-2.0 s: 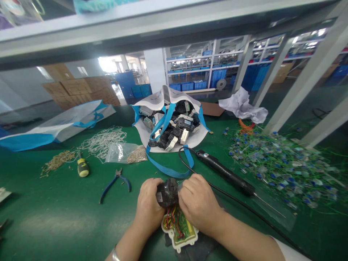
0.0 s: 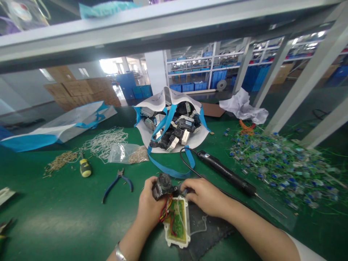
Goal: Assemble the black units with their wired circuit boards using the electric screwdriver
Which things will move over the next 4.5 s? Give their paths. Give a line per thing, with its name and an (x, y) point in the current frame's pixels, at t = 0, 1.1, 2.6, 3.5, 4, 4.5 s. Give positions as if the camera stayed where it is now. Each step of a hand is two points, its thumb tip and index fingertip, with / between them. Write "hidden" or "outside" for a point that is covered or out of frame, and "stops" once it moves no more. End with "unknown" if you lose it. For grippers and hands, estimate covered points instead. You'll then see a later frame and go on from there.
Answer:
black battery housing with wires: (164, 187) (158, 181) stops
white case with green circuit board: (177, 221) (177, 208) (174, 205) (174, 205) (175, 204) (177, 204)
thin white rubber gasket: (200, 221) (200, 221) (155, 209) hidden hidden hidden
left hand: (165, 191)/(159, 179) (179, 228)/(181, 183) (161, 200)/(163, 205) (157, 194)/(147, 180) (173, 217)/(166, 193) (171, 217)/(166, 194)
right hand: (188, 195)/(181, 194) (196, 172)/(194, 172) (187, 178)/(186, 175) (188, 182)/(184, 179) (187, 183)/(183, 183) (200, 180)/(194, 176)

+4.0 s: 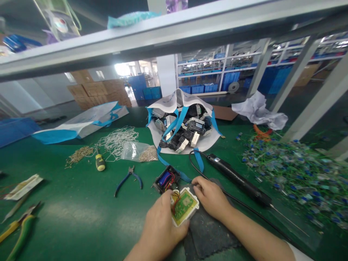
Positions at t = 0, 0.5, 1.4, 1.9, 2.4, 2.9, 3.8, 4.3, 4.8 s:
white case with green circuit board: (184, 206) (187, 205) (197, 215) (195, 214) (195, 216) (194, 216) (194, 217) (196, 217) (182, 196)
black electric screwdriver: (238, 179) (238, 179) (260, 135) (215, 150) (211, 151) (207, 153) (202, 152) (205, 150) hidden
left hand: (181, 219)/(175, 193) (180, 218)/(176, 195) (192, 231)/(190, 204) (191, 227)/(189, 203) (192, 227)/(190, 204) (193, 229)/(188, 198) (193, 229)/(188, 196) (195, 230)/(189, 196) (184, 203)/(177, 195)
right hand: (196, 186)/(192, 186) (209, 184)/(203, 180) (228, 149)/(238, 132) (189, 165)/(197, 146) unknown

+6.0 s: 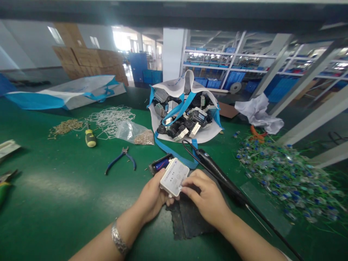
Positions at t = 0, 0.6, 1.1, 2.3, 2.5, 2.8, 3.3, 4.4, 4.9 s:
black battery housing with wires: (161, 165) (161, 165) (161, 165) (161, 165) (161, 165) (161, 165) (171, 164) (111, 168) (76, 167)
white case with green circuit board: (175, 177) (168, 173) (163, 162) (194, 170) (193, 170) (191, 172) (192, 173) (153, 193) (113, 181)
left hand: (166, 168)/(180, 178) (160, 165)/(173, 169) (156, 162)/(165, 163) (151, 171)/(154, 174) (96, 143)/(100, 147) (95, 129)/(91, 125) (164, 157)/(164, 159) (96, 159)/(98, 153) unknown
right hand: (183, 187)/(182, 189) (198, 172)/(194, 171) (194, 172)/(190, 171) (199, 163)/(194, 158) (200, 162)/(194, 157) (202, 162)/(195, 158) (202, 167)/(196, 160) (198, 174)/(192, 168) (200, 171)/(197, 170)

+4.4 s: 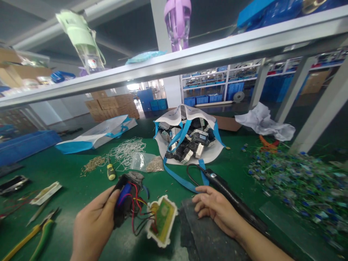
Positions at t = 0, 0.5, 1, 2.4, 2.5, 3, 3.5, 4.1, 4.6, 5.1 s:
black battery housing with wires: (127, 198) (102, 201) (84, 202) (81, 204) stops
white case with green circuit board: (163, 220) (128, 211) (105, 205) stops
right hand: (201, 197)/(197, 191) (206, 194)/(203, 193) (204, 208)/(205, 211) (204, 207)/(205, 211) (204, 207)/(205, 211) (202, 207)/(203, 212) (182, 199)/(180, 204) (193, 192)/(193, 195) stops

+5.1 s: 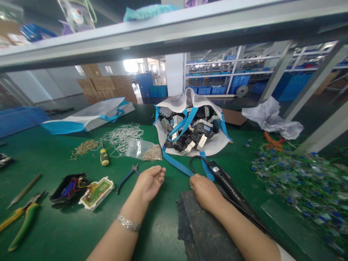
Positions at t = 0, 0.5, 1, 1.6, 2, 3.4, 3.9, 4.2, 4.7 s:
closed black and white unit: hidden hidden hidden hidden hidden (190, 145) (190, 145) (189, 144) (183, 177)
left hand: (163, 169)/(164, 172) (170, 197)/(167, 197) (172, 186)/(171, 183) (185, 193)/(187, 195) (185, 192)/(191, 200) (131, 129)/(130, 132) (193, 153)/(183, 138) (190, 150)/(185, 143) (182, 184)/(173, 167)
right hand: (195, 184)/(193, 188) (196, 185)/(193, 188) (208, 219)/(198, 225) (202, 228)/(195, 230) (196, 205)/(193, 210) (190, 198)/(184, 200) (191, 201)/(184, 201) (191, 200)/(186, 200) (206, 192)/(206, 184)

